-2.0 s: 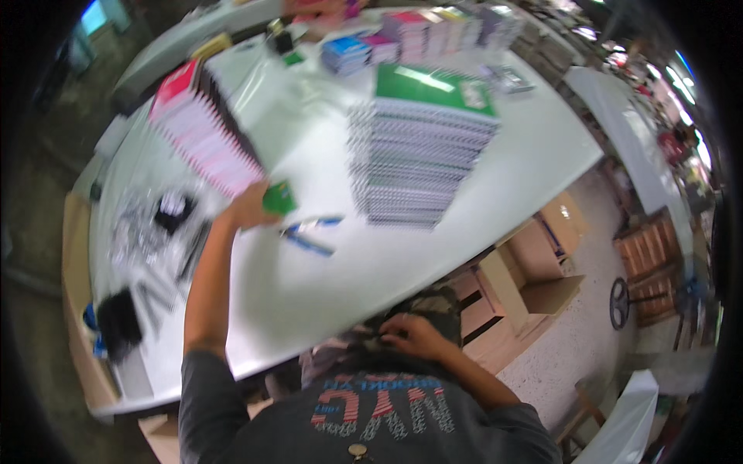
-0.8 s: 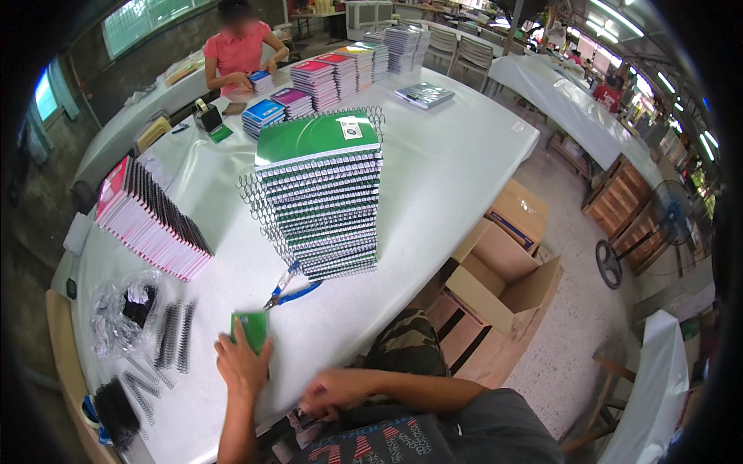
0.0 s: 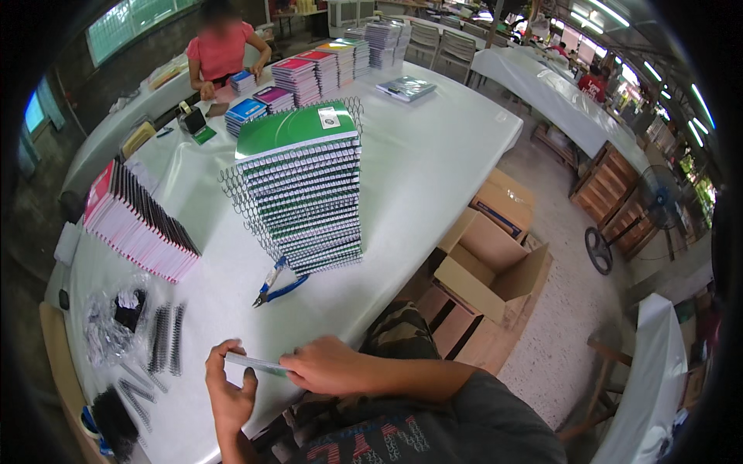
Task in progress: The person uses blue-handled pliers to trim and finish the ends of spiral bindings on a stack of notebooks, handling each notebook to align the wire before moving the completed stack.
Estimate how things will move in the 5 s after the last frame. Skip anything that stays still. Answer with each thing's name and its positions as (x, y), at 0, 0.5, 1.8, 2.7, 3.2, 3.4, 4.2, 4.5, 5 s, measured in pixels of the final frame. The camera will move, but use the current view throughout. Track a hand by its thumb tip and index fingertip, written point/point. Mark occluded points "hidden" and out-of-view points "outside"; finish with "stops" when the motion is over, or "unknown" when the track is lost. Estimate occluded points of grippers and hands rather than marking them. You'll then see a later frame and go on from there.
small green notebook: (262, 367) (261, 339) (268, 334) (268, 336) (268, 337) (269, 338) (278, 355) (281, 376) (286, 376)
black spiral binding coil: hidden hidden (224, 338) (222, 340) (230, 343) (233, 345) (211, 349) (251, 368) (248, 375)
left hand: (248, 374)/(230, 343) (223, 346)/(218, 333) (223, 345)/(225, 350) (229, 344)/(229, 327) (235, 350)/(228, 330) (235, 359)/(230, 342) (292, 392)/(250, 351) (288, 384)/(224, 347) (297, 389)/(232, 356)
right hand: (295, 376)/(303, 370) (278, 344)/(256, 330) (280, 333)/(264, 324) (278, 337)/(264, 327) (279, 339)/(265, 331) (277, 339)/(261, 331) (288, 360)/(273, 352) (290, 374)/(268, 367) (301, 378)/(273, 358)

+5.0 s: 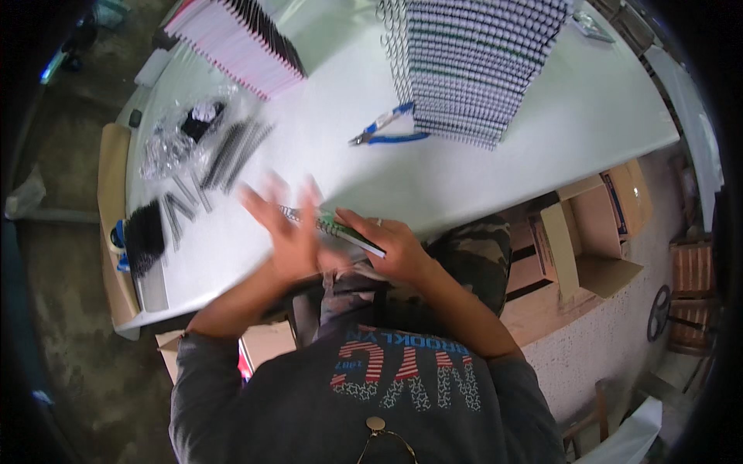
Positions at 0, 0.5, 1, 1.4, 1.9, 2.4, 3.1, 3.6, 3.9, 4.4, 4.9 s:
small green notebook: (347, 235) (360, 233) (351, 248) (294, 224) (349, 186) (406, 205) (577, 280) (463, 279) (465, 278) (458, 256) (461, 255)
black spiral binding coil: (304, 218) (302, 200) (279, 202) hidden hidden hidden hidden hidden hidden (470, 246) (480, 242)
left hand: (352, 256)/(294, 190) (383, 297)/(350, 218) (361, 193)/(313, 132) (292, 79)/(253, 54) (353, 153)/(326, 159) (395, 150)/(384, 125) (425, 213)/(431, 196) (475, 248)/(470, 234) (462, 256)/(466, 242) (449, 232)/(454, 227) (457, 228)/(462, 222)
right hand: (362, 245)/(343, 210) (356, 237)/(341, 211) (347, 245)/(342, 229) (291, 249)/(299, 247) (343, 190)/(345, 172) (347, 166)/(340, 145) (442, 353)/(484, 334) (485, 277)/(489, 263) (466, 280)/(480, 261) (462, 251)/(475, 239) (470, 243)/(483, 235)

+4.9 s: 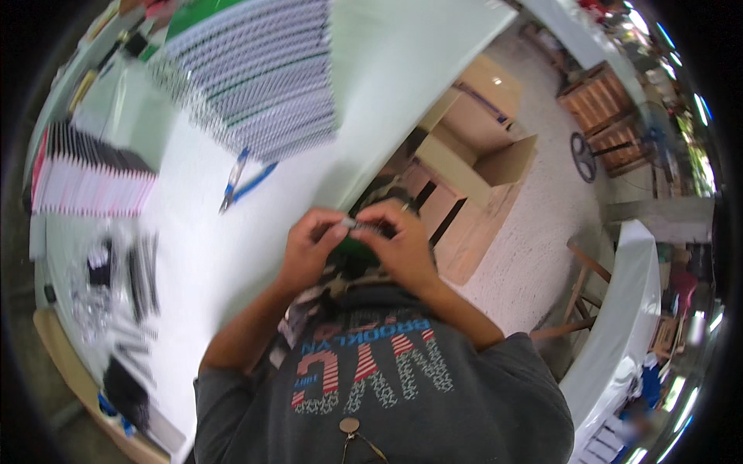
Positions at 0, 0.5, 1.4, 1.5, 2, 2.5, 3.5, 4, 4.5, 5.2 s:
small green notebook: (358, 246) (347, 239) (350, 239) (350, 238) (342, 249) (326, 210) outside (243, 6) (254, 5) (254, 5)
black spiral binding coil: (366, 226) (359, 220) (348, 210) (347, 211) (347, 224) (337, 186) (243, 5) (237, 24) (245, 17) (245, 17)
stack of green spiral notebooks: (258, 75) (258, 75) (258, 75) (258, 75) (258, 75) (258, 75) (258, 75) (258, 75) (258, 75) (275, 75)
left hand: (341, 227)/(343, 219) (333, 223)/(336, 215) (331, 219)/(338, 206) (331, 220)/(338, 206) (319, 236)/(318, 224) (271, 229)/(263, 203) outside (155, 27)/(164, 43) (178, 124)/(186, 120) (207, 135)/(245, 126)
right hand: (358, 233)/(364, 219) (351, 230)/(352, 210) (351, 218)/(353, 206) (351, 219)/(352, 206) (337, 235)/(340, 217) (370, 216)/(360, 190) outside outside (391, 32)/(381, 28) (349, 80)/(316, 84)

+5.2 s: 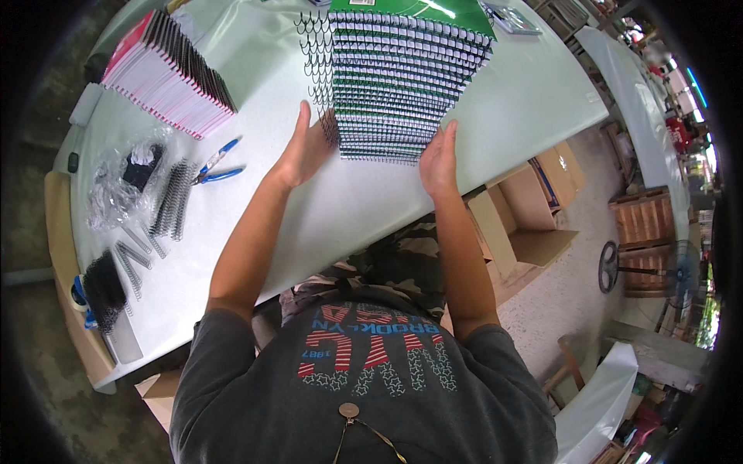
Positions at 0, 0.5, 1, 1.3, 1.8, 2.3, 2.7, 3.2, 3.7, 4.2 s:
small green notebook: (412, 9) (438, 13) (483, 64) (491, 73) (427, 59) (427, 59) hidden hidden hidden hidden
black spiral binding coil: (411, 21) (430, 32) (462, 84) (474, 93) (406, 82) (406, 82) hidden hidden hidden hidden
blue-handled pliers: (216, 167) (216, 167) (216, 167) (216, 167) (219, 169) (277, 211) (284, 216) (328, 221) stops
stack of green spiral notebooks: (397, 81) (412, 80) (428, 119) (431, 131) (400, 136) stops
left hand: (312, 101)/(343, 109) (314, 106)/(355, 112) (323, 121)/(355, 121) (326, 126)/(358, 128) (263, 163)/(241, 151) (289, 231)/(267, 194) (273, 206)/(300, 207) (330, 197)/(367, 204) stops
right hand: (455, 119)/(423, 105) (455, 137)/(440, 117) (457, 199)/(443, 182) (456, 211)/(447, 188) (495, 360)/(452, 353) (400, 456)/(382, 443) (264, 174)/(262, 155) (335, 173)/(337, 157) (346, 157)/(347, 151) (335, 151)/(336, 147)

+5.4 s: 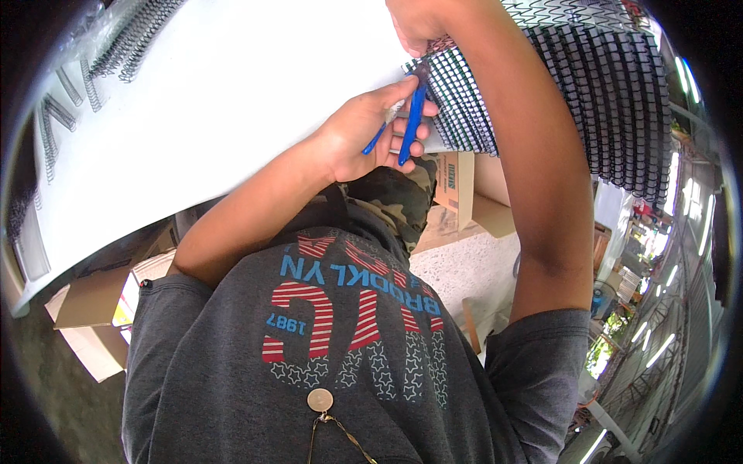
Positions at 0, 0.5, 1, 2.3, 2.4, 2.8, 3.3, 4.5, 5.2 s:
blue-handled pliers: (404, 111) (408, 113) (413, 109) (412, 103) (415, 102) (417, 101) (418, 93) (429, 84) (444, 92)
left hand: (410, 79)/(436, 114) (411, 76)/(439, 118) (415, 73)/(441, 113) (414, 64)/(440, 112) (417, 59)/(446, 106) (398, 54)/(442, 108) (404, 48)/(444, 100) (411, 32)/(459, 91) (443, 42)/(476, 103)

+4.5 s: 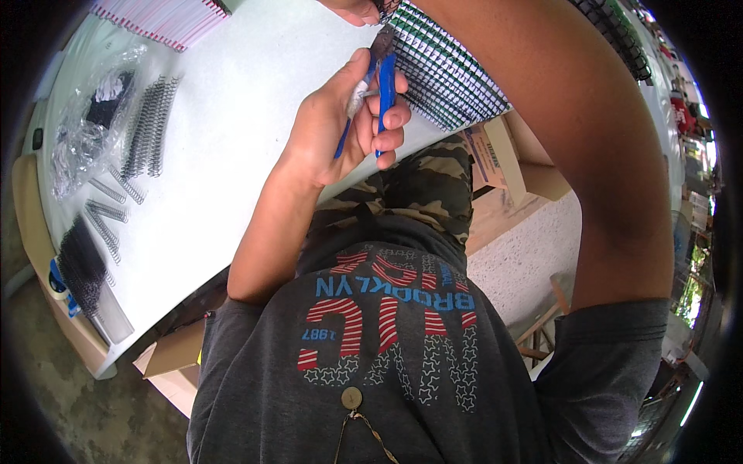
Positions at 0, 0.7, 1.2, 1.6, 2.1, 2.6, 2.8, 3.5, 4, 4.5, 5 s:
blue-handled pliers: (374, 90) (394, 89) (391, 72) (397, 71) (401, 71) (403, 69) (393, 60) (417, 67) (413, 57) (402, 51) (408, 55)
left hand: (338, 54)/(400, 83) (366, 48)/(432, 83) (360, 36)/(425, 72) (362, 31)/(438, 63) (364, 23)/(447, 63) (363, 20)/(446, 60) (358, 12)/(441, 50) (376, 20)/(463, 62) (374, 11)/(459, 55) (370, 12)/(451, 51) (372, 15)/(447, 59)

